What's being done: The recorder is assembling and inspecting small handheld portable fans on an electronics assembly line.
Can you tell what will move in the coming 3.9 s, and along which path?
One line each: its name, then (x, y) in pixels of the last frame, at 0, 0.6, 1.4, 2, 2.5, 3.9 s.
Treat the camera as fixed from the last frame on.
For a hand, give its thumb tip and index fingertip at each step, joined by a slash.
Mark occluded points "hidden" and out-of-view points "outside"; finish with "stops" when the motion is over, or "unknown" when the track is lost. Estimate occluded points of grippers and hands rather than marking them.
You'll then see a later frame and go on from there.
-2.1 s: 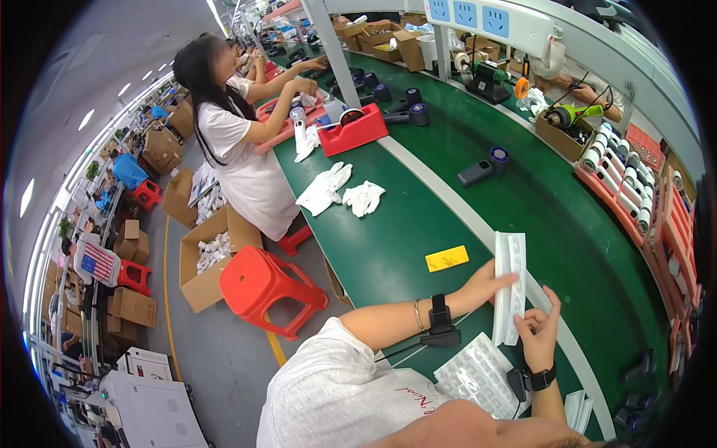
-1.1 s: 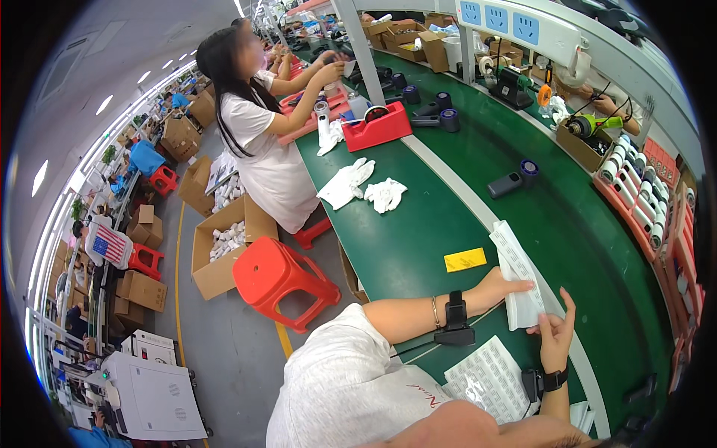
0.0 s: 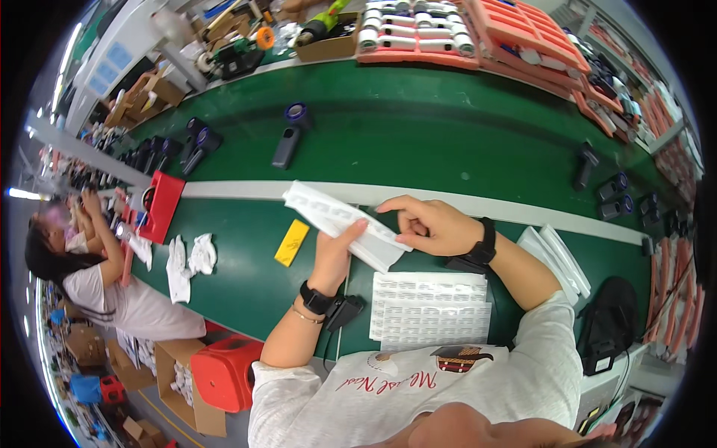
folded white label strip: (345, 224) (347, 239) (395, 261) stops
gray and purple handheld fan: (290, 134) (290, 134) (302, 131) (337, 167) (342, 179) (388, 129)
left hand: (360, 222)/(357, 213) (364, 241)/(362, 220) (310, 133)/(307, 132) (294, 191)/(354, 152) (302, 211)/(358, 164) (315, 171)/(319, 162)
right hand: (401, 240)/(382, 209) (394, 233)/(378, 187) (422, 160)/(431, 131) (377, 249)/(392, 217) (376, 258)/(376, 252) (414, 159)/(420, 150)

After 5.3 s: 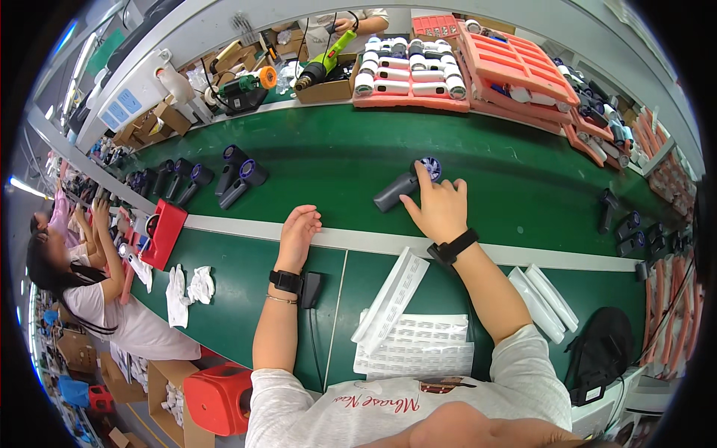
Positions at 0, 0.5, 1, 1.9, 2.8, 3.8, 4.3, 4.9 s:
gray and purple handheld fan: (408, 184) (408, 183) (431, 194) (510, 214) stops
gray and purple handheld fan: (244, 181) (244, 181) (244, 181) (265, 180) (278, 362) (282, 358) (319, 317) (419, 183)
right hand: (411, 200)/(419, 168) (411, 202)/(406, 162) (428, 202)/(429, 159) (376, 234)/(379, 241) (357, 326)/(362, 323) (353, 323)/(362, 322) (346, 319)/(375, 292) (366, 294)/(384, 273)

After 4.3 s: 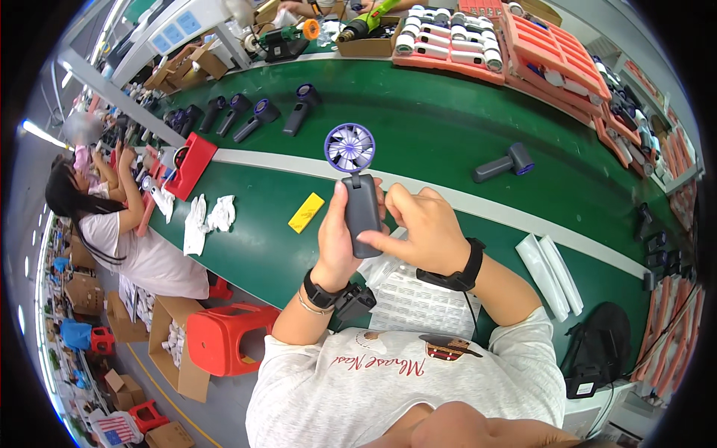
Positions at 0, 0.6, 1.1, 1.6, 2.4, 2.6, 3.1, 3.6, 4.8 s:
folded white label strip: (379, 267) (379, 267) (379, 267) (382, 203) (346, 208) (338, 211) (333, 216) (351, 221) (368, 240)
gray and purple handheld fan: (356, 185) (452, 132) (463, 144) stops
left hand: (332, 183)/(378, 181) (418, 155)/(420, 136) (397, 221)/(394, 198) (357, 222)/(351, 211) (357, 207)/(356, 192) (341, 202)/(337, 192) (337, 203)/(334, 198) (357, 207)/(357, 204) (374, 224)/(371, 208)
right hand: (367, 241)/(399, 218) (390, 220)/(409, 202) (431, 184)/(448, 178) (417, 204)/(426, 191) (389, 231)/(390, 217) (385, 214)/(391, 207) (380, 223)/(388, 222) (388, 232)/(399, 226) (371, 232)/(365, 223)

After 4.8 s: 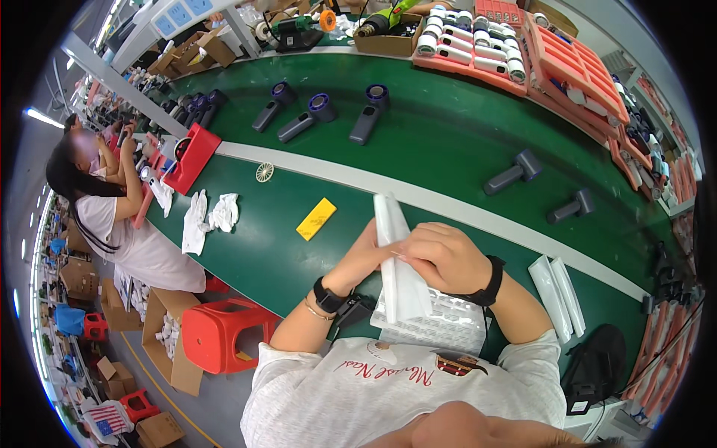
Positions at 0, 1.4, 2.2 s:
folded white label strip: (399, 258) (402, 315) (402, 315)
gray and purple handheld fan: (370, 112) (383, 203) (377, 232)
gray and purple handheld fan: (307, 116) (331, 224) (320, 248)
left hand: (403, 239)/(397, 219) (306, 242)/(363, 168) (302, 279)/(348, 200)
right hand: (409, 254)/(408, 247) (419, 265)/(448, 247) (416, 286)/(437, 281)

